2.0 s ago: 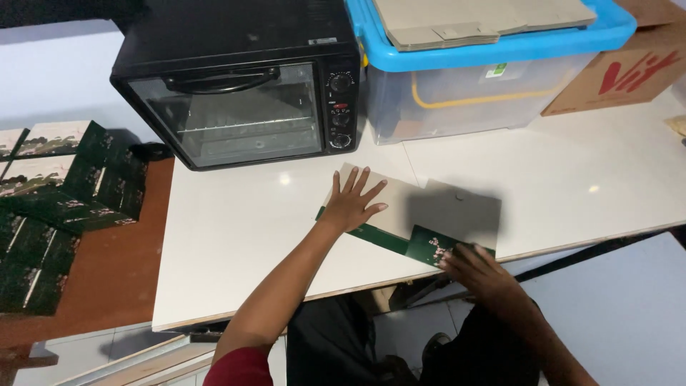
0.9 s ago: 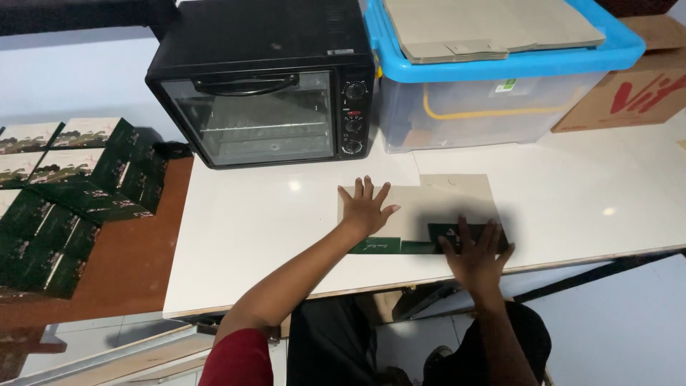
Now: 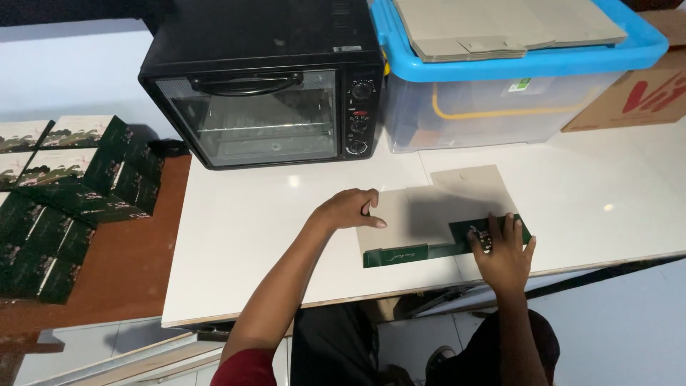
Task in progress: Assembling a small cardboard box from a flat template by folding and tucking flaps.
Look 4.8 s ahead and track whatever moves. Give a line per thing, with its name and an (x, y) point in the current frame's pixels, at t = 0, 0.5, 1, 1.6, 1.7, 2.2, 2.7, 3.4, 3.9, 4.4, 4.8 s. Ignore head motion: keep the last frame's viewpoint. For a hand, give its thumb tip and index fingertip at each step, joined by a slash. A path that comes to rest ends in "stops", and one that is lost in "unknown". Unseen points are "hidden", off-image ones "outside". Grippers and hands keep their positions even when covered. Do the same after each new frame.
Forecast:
green and beige cardboard box template: (437, 220) (437, 217) (441, 215) (447, 217) (448, 217) (447, 219) (445, 219) (422, 226) (424, 232) stops
left hand: (381, 224)/(374, 210) (369, 209)/(363, 206) (383, 202)/(382, 183) (384, 214)/(381, 207) (386, 218)/(383, 208) (376, 213)/(383, 192) (376, 213)/(384, 192) (378, 214)/(391, 211) (391, 220)/(405, 194) (398, 221)/(409, 204) (400, 222)/(414, 211)
right hand: (469, 233)/(491, 215) (472, 232)/(492, 216) (472, 230)/(494, 210) (378, 207)/(387, 200) (379, 211)/(389, 204) (375, 220)/(386, 205) (372, 219)/(387, 206) (379, 252)/(383, 232) (408, 212)/(408, 184) (379, 233)/(401, 214) (387, 233)/(410, 218)

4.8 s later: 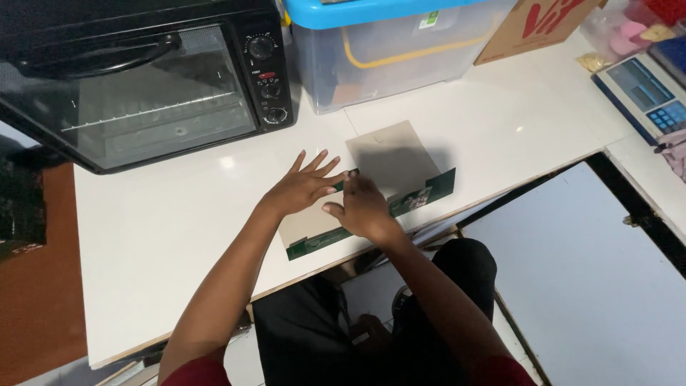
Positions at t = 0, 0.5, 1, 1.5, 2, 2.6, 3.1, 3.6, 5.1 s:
green and beige cardboard box template: (362, 195) (354, 204) (352, 192) (352, 198) (352, 199) (351, 201) (354, 200) (356, 200) (365, 211)
left hand: (336, 190)/(349, 175) (333, 198)/(354, 193) (330, 188)/(338, 182) (345, 199)/(352, 178) (346, 200)/(352, 178) (343, 203)/(352, 183) (343, 206)/(354, 186) (344, 206)/(353, 188) (289, 188)/(295, 174)
right hand: (325, 204)/(347, 182) (369, 175)/(365, 140) (362, 176)/(362, 164) (353, 177)/(359, 165) (357, 181)/(367, 164) (370, 160)/(368, 150) (401, 152)/(395, 123) (393, 172)/(392, 160) (407, 204)/(406, 186)

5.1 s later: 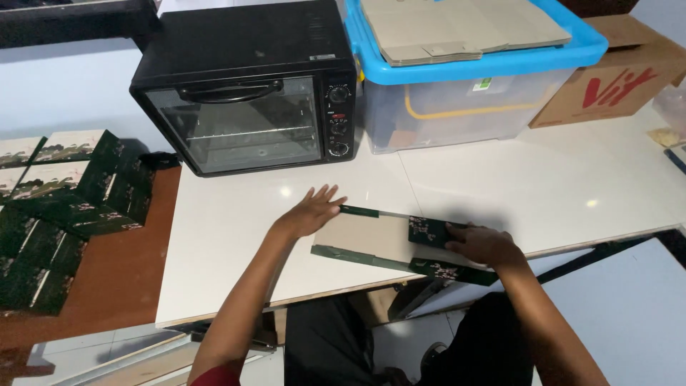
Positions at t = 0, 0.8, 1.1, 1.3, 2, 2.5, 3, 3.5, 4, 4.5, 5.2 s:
green and beige cardboard box template: (404, 243) (382, 258) (382, 261) (383, 255) (381, 248) (379, 229) (378, 231) (383, 240) stops
left hand: (341, 207)/(348, 198) (408, 336)/(409, 306) (396, 329)/(401, 302) (402, 328)/(397, 288) (372, 304)/(364, 273) (359, 259)/(349, 257) (344, 263)/(332, 252) (357, 274)/(344, 264) (365, 281)/(350, 265) (364, 287)/(353, 273) (365, 295)/(358, 280)
right hand: (447, 245)/(448, 230) (433, 322)/(438, 297) (411, 357)/(426, 322) (410, 339)/(412, 313) (415, 298)/(426, 296) (413, 233)/(428, 226) (364, 290)/(354, 257) (374, 293)/(368, 256) (372, 298)/(370, 269) (369, 299)/(368, 272) (371, 307)/(371, 274)

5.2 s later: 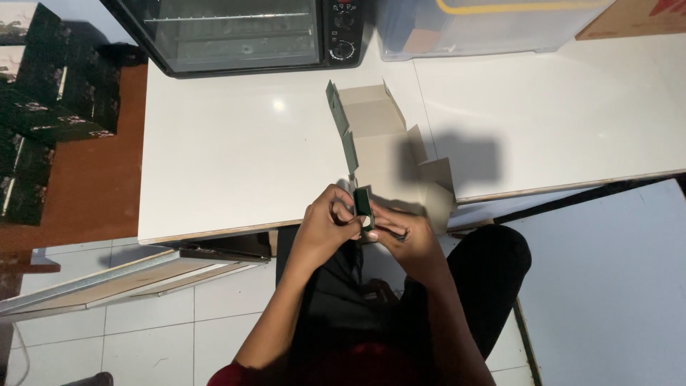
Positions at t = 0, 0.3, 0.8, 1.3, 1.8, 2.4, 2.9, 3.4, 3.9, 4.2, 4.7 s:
green and beige cardboard box template: (387, 167) (385, 165) (390, 166) (405, 165) (407, 171) (408, 164) (408, 165) (406, 164) (405, 164) (409, 163) (403, 160)
left hand: (361, 223)/(354, 207) (358, 220)/(347, 201) (369, 219)/(359, 214) (342, 202)/(345, 184) (345, 166)/(349, 146) (389, 217)/(386, 219) (394, 216)/(385, 226) (398, 217)/(388, 228) (400, 217)/(390, 226) (403, 220)/(395, 225) (392, 217)/(395, 214)
right hand: (367, 235)/(369, 201) (360, 235)/(362, 201) (370, 227)/(366, 199) (409, 221)/(411, 193) (415, 243)/(412, 238) (389, 226)/(383, 226) (390, 232)/(387, 242) (391, 232)/(383, 237) (392, 233)/(383, 238) (391, 231)/(382, 235) (391, 218)/(395, 220)

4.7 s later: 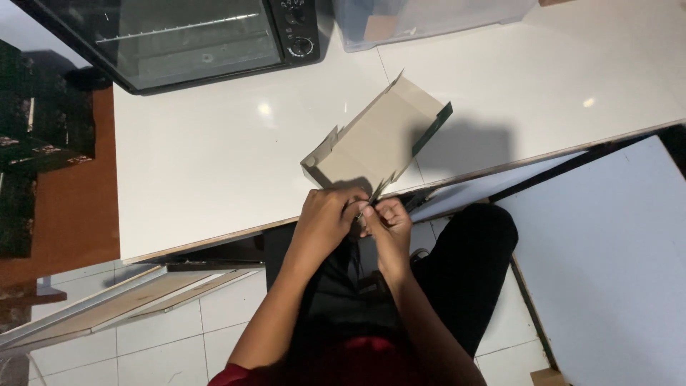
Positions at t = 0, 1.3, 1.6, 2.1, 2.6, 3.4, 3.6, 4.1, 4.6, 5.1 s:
green and beige cardboard box template: (371, 148) (368, 145) (378, 149) (384, 182) (394, 182) (396, 183) (393, 185) (373, 175) (358, 168) (366, 167)
left hand: (363, 206)/(367, 203) (330, 175)/(326, 160) (335, 164)/(332, 163) (333, 176)/(340, 178) (347, 178)/(354, 178) (359, 188)/(361, 187) (368, 198)/(358, 187) (335, 170)/(336, 147) (400, 223)/(390, 182) (360, 225)/(371, 208)
right hand: (368, 208)/(373, 209) (332, 139)/(325, 128) (346, 160)/(350, 151) (361, 178)/(355, 161) (370, 187)/(370, 170) (369, 187)/(370, 176) (365, 187)/(364, 175) (369, 212)/(370, 193) (361, 225)/(387, 206) (385, 200)/(384, 197)

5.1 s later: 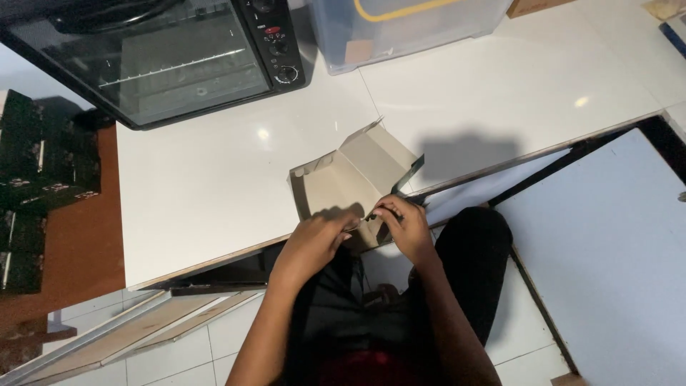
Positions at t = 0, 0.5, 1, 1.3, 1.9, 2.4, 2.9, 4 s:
green and beige cardboard box template: (352, 182) (349, 182) (330, 175) (340, 175) (323, 205) (317, 201) stops
left hand: (349, 237)/(359, 220) (345, 240)/(358, 233) (348, 203)/(346, 199) (352, 200)/(360, 202) (359, 227)/(360, 224) (354, 194)/(351, 203) (345, 215)/(357, 211) (340, 213)/(352, 212)
right hand: (374, 212)/(373, 209) (376, 208)/(372, 202) (371, 215)/(374, 205) (353, 213)/(368, 204) (374, 208)/(372, 200) (372, 206)/(372, 197) (366, 212)/(371, 208) (363, 211)/(368, 212)

